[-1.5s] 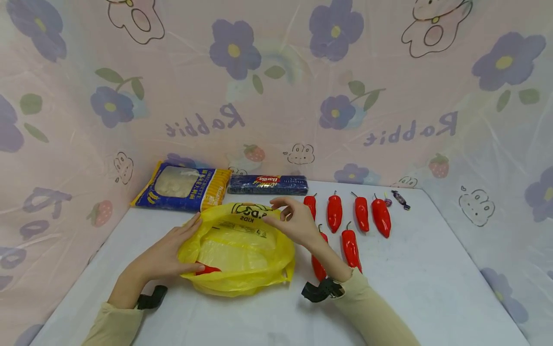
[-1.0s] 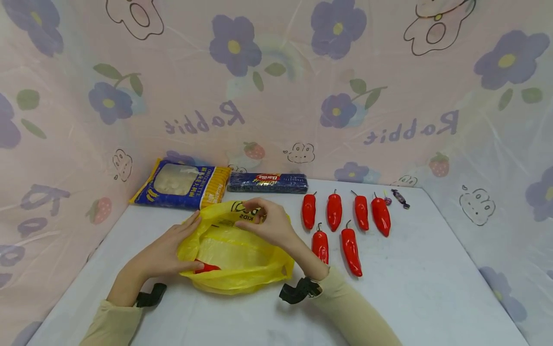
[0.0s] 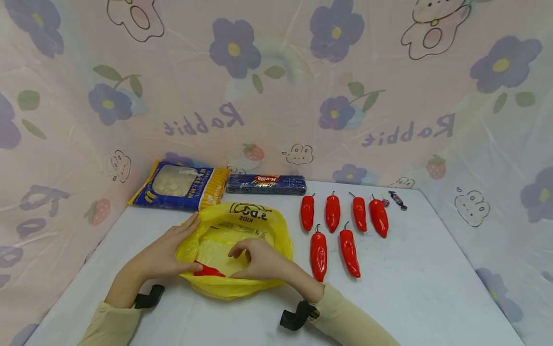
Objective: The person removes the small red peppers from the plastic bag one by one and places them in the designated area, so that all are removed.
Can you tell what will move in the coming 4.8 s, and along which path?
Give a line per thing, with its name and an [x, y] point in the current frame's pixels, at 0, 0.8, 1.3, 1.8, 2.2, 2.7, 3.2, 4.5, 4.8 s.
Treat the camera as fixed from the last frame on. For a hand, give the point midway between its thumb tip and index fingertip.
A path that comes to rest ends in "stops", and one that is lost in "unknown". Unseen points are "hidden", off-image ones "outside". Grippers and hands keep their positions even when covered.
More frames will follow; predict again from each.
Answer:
small red pepper: [208, 272] [208, 272] [208, 272] [208, 272] [210, 269] [212, 262] [214, 256] [235, 238] [239, 232]
right hand: [231, 270] [227, 277] [230, 279] [221, 284] [225, 271] [224, 266] [229, 257] [245, 235] [250, 229]

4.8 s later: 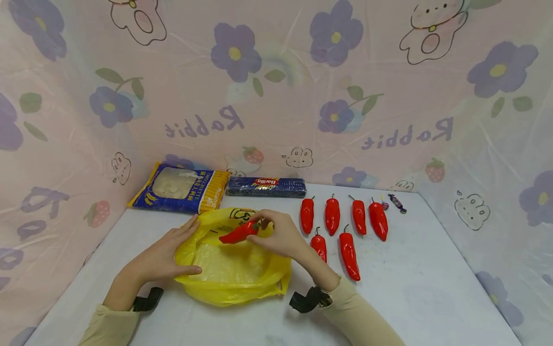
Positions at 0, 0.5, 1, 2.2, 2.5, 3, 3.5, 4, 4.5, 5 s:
small red pepper: [239, 234] [250, 227] [263, 218] [320, 210] [335, 217] [356, 227] [376, 246] [381, 263] stops
right hand: [250, 231] [258, 220] [273, 205] [336, 194] [351, 200] [372, 207] [386, 224] [384, 240] [383, 243] [382, 244]

